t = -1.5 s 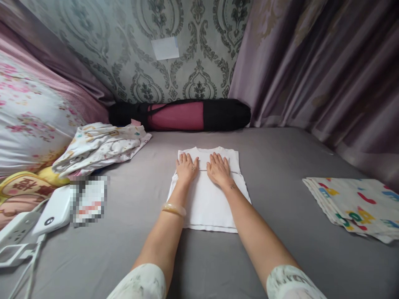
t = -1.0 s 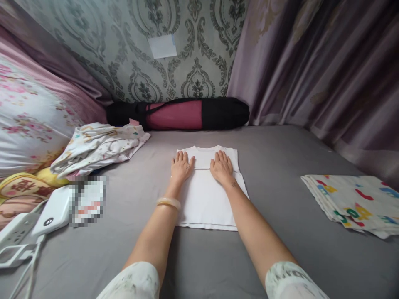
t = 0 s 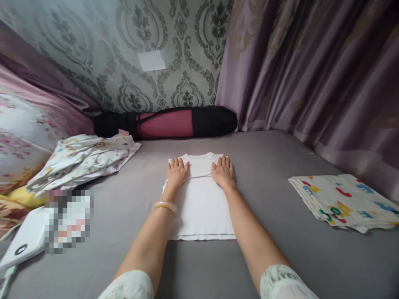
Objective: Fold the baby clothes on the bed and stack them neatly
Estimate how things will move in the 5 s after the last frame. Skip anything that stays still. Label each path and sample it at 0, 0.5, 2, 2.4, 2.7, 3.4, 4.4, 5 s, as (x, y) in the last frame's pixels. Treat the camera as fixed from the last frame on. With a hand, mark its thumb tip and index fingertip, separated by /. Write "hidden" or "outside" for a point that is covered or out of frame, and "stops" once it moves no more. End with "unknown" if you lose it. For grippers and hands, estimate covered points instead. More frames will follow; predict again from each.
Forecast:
left hand: (188, 163)/(181, 159) (188, 163)/(181, 158) (191, 165)/(184, 159) (187, 183)/(179, 172) (179, 193)/(174, 182) (166, 183)/(168, 182) (182, 181)/(181, 173) (186, 181)/(178, 174)
right hand: (214, 163)/(221, 158) (214, 162)/(219, 157) (196, 165)/(198, 158) (185, 169)/(185, 160) (183, 171)/(183, 162) (182, 170)/(183, 162) (182, 170)/(183, 163) (179, 164)/(181, 157)

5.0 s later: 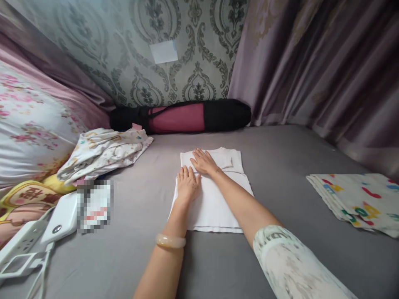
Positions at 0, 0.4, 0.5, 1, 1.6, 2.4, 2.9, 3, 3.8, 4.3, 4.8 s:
white baby shirt: (211, 189) (211, 189) (211, 189) (211, 189) (211, 189) (211, 189) (211, 189) (211, 189) (214, 187) (212, 174) (214, 166)
left hand: (198, 176)/(190, 168) (200, 176)/(194, 167) (201, 177)/(196, 168) (201, 177)/(196, 168) (201, 177)/(199, 169) (195, 207)/(196, 191) (185, 231)/(187, 228) (183, 229)/(186, 227) (174, 212)/(175, 212) (177, 171)/(178, 171) (181, 157)/(182, 158)
right hand: (191, 159)/(193, 152) (214, 155)/(219, 147) (214, 157)/(220, 150) (225, 158)/(226, 149) (229, 171)/(228, 162) (254, 214)/(247, 195) (263, 238)/(255, 231) (263, 236)/(255, 232) (265, 217)/(258, 217) (251, 169)/(249, 168) (244, 155)/(245, 155)

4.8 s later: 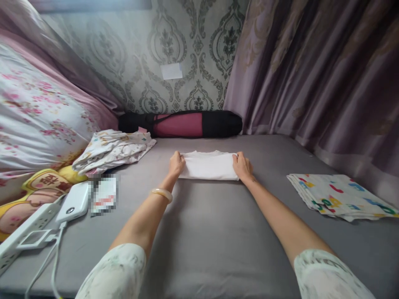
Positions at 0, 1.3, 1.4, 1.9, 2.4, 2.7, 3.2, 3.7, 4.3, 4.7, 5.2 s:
left hand: (181, 156)/(182, 157) (183, 153)/(184, 154) (183, 154)/(184, 155) (204, 160)/(204, 157) (208, 164)/(205, 157) (208, 163)/(206, 157) (205, 160)/(202, 155) (195, 160)/(190, 156) (191, 159)/(186, 155) (193, 164)/(188, 160) (193, 164)/(189, 159)
right hand: (234, 156)/(236, 156) (230, 154)/(233, 155) (230, 154)/(233, 155) (216, 159)/(214, 155) (211, 165)/(206, 158) (211, 165)/(206, 158) (213, 161)/(214, 155) (218, 159)/(225, 154) (221, 160)/(226, 155) (219, 159)/(226, 154) (212, 158)/(216, 153)

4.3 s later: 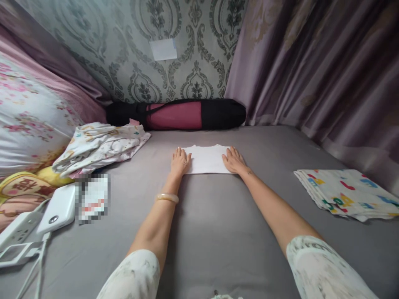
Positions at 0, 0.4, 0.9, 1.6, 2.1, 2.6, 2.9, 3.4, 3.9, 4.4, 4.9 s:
left hand: (190, 155)/(184, 150) (193, 160)/(187, 155) (192, 160)/(187, 154) (190, 159)/(187, 153) (174, 153)/(177, 152) (171, 155)/(174, 153) (171, 154)/(173, 153) (168, 154)/(171, 153) (167, 151)/(169, 150) (196, 156)/(195, 149) (204, 155)/(202, 149)
right hand: (223, 155)/(228, 149) (220, 154)/(228, 148) (213, 153)/(217, 147) (202, 155)/(204, 149) (195, 156)/(197, 149) (189, 156)/(192, 149) (187, 155)/(190, 149) (175, 155)/(178, 148) (175, 155)/(177, 148) (205, 156)/(205, 148) (207, 155)/(205, 148)

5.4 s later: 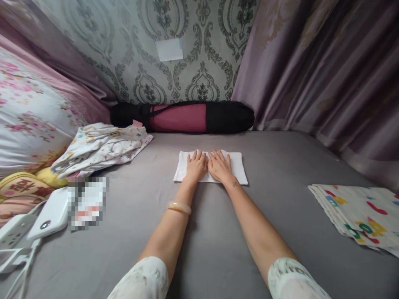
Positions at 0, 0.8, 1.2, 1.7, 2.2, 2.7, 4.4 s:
left hand: (207, 161)/(206, 154) (202, 161)/(198, 155) (199, 160)/(194, 155) (192, 158)/(186, 155) (193, 157)/(188, 152) (204, 159)/(200, 153) unknown
right hand: (210, 161)/(208, 153) (213, 162)/(213, 154) (218, 161)/(220, 154) (228, 159)/(231, 154) (227, 157)/(231, 151) (217, 158)/(219, 152) (231, 156)/(229, 154)

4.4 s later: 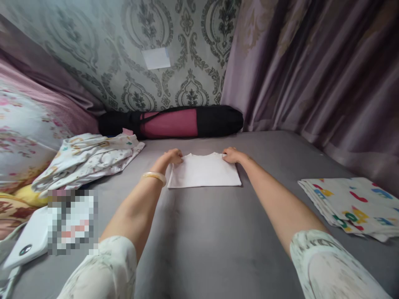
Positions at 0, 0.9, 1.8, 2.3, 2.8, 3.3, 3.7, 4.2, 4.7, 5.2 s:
white baby shirt: (204, 170) (207, 164) (207, 188) stops
right hand: (224, 158)/(222, 156) (239, 161)/(232, 158) (217, 183)/(210, 173) (203, 181)/(202, 172) (210, 178)/(212, 169) (216, 176)/(220, 168) (223, 173)/(229, 165) (208, 177)/(208, 168) (200, 178)/(201, 169) (192, 180)/(195, 170)

